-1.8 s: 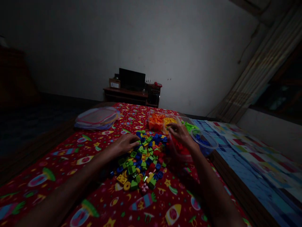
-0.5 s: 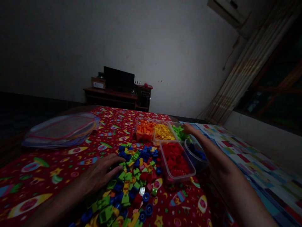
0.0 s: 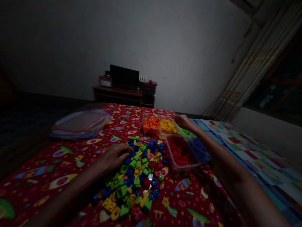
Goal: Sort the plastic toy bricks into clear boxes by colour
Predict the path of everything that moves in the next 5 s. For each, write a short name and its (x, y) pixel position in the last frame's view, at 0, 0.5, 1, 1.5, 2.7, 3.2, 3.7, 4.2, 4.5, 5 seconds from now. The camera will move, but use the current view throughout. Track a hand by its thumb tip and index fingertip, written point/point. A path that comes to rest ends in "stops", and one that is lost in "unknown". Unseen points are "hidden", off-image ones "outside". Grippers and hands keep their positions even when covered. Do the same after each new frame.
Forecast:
green toy bricks: hidden hidden hidden hidden hidden hidden (140, 140) (154, 137) (187, 123) hidden
left hand: (129, 153)/(133, 152) (126, 166)/(134, 160) (123, 149)/(126, 149) (113, 149)/(117, 145) (114, 148)/(117, 146) (113, 149)/(117, 147) (118, 144)/(122, 142) (133, 153)/(134, 148) (132, 149)/(134, 144) (132, 159)/(133, 160)
right hand: (178, 123)/(171, 121) (141, 166)/(137, 166) (144, 150)/(144, 145) (152, 150)/(147, 145) (152, 137)/(146, 137) (136, 140)/(131, 138) (140, 143)/(142, 144) (155, 140)/(155, 138) (185, 124)/(185, 123) (150, 148)/(146, 151)

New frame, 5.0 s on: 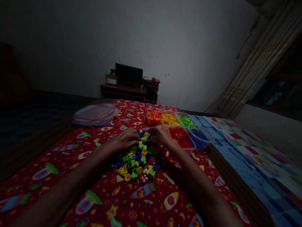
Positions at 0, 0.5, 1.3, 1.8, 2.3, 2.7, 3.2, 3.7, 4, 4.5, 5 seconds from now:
green toy bricks: hidden hidden (143, 133) (162, 122) hidden hidden hidden hidden hidden hidden hidden
yellow toy bricks: hidden hidden hidden hidden hidden hidden hidden hidden (140, 133) (165, 121) hidden
left hand: (139, 142)/(139, 143) (132, 148)/(133, 148) (143, 136)/(138, 142) (143, 139)/(141, 141) (137, 148)/(144, 146) (134, 141)/(139, 139) (129, 136)/(135, 133) (135, 134)/(136, 133) (141, 135)/(141, 131) (127, 126)/(129, 125) (135, 137)/(137, 138)
right hand: (153, 134)/(150, 137) (150, 139)/(149, 140) (140, 139)/(139, 131) (161, 126)/(160, 127) (182, 114)/(182, 110) (158, 132)/(151, 131) (146, 139)/(143, 136) (149, 138)/(144, 136) (140, 134)/(137, 130) (165, 120)/(164, 123) (146, 133)/(145, 135)

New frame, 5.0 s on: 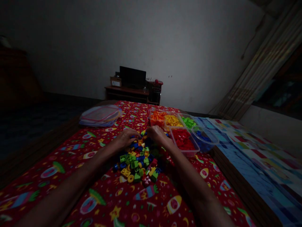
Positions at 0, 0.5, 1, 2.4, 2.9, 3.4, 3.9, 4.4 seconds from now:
yellow toy bricks: hidden hidden (145, 132) (177, 117) hidden hidden hidden hidden
blue toy bricks: hidden hidden hidden hidden hidden (159, 125) (157, 134) (169, 131)
left hand: (139, 138)/(141, 139) (139, 138)/(139, 140) (141, 128)/(141, 134) (134, 134)/(136, 133) (129, 133)/(131, 132) (134, 136)/(136, 135) stops
right hand: (150, 134)/(148, 136) (149, 138)/(148, 137) (144, 134)/(143, 132) (176, 115)/(176, 118) (156, 126)/(154, 127) (158, 127)/(156, 126) (161, 136)/(158, 135) (170, 132)/(166, 130)

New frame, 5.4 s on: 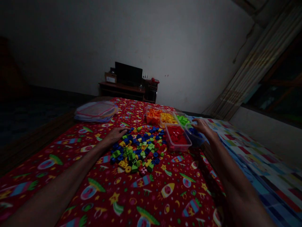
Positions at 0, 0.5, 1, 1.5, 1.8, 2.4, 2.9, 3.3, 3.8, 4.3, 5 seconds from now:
pile of mixed toy bricks: (138, 149) (140, 145) (134, 144) (144, 142) (150, 142) (147, 143) stops
green toy bricks: hidden hidden hidden hidden hidden (149, 128) (164, 123) hidden hidden hidden hidden
left hand: (130, 130)/(131, 131) (131, 125)/(137, 126) (127, 127)/(128, 126) (132, 157)/(130, 138) (146, 131)/(145, 122) (150, 128)/(148, 123) (135, 125)/(136, 124) (133, 129)/(134, 128) (133, 128)/(133, 129) (135, 132)/(137, 132) (141, 126)/(140, 126)
right hand: (192, 123)/(190, 121) (123, 187)/(116, 179) (144, 138)/(142, 132) (157, 135)/(153, 135) (158, 134)/(154, 132) (152, 132)/(149, 126) (164, 125)/(163, 121) (184, 114)/(184, 113) (152, 129)/(148, 127) (148, 131)/(144, 130) (165, 119)/(163, 117)

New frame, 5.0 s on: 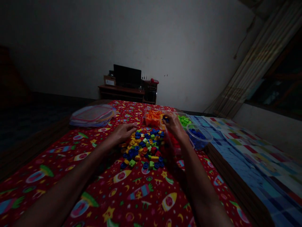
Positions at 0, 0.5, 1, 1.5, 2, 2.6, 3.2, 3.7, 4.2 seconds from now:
green toy brick: (164, 120) (189, 119) hidden hidden hidden hidden hidden hidden hidden
blue toy bricks: hidden hidden hidden hidden (141, 129) hidden hidden (193, 124) hidden
left hand: (139, 129)/(139, 129) (138, 139)/(142, 137) (138, 132)/(139, 132) (138, 132)/(137, 133) (141, 129)/(138, 132) (140, 127)/(139, 126) (130, 130)/(130, 130) (115, 144)/(120, 140) (120, 142)/(119, 142)
right hand: (164, 121)/(162, 118) (187, 120)/(186, 118) (155, 136)/(150, 135) (154, 132)/(152, 132) (144, 130)/(140, 126) (158, 124)/(154, 124) (154, 134)/(151, 135) (196, 123)/(193, 122) (150, 131)/(147, 133)

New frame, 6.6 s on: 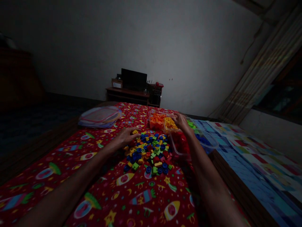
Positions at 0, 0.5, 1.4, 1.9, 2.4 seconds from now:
left hand: (142, 134)/(141, 132) (147, 138)/(147, 130) (129, 141)/(132, 138) (127, 137)/(126, 140) (126, 137)/(127, 137)
right hand: (172, 118)/(172, 115) (142, 143)/(137, 139) (145, 133)/(143, 135) (132, 148)/(132, 146) (138, 141)/(136, 142)

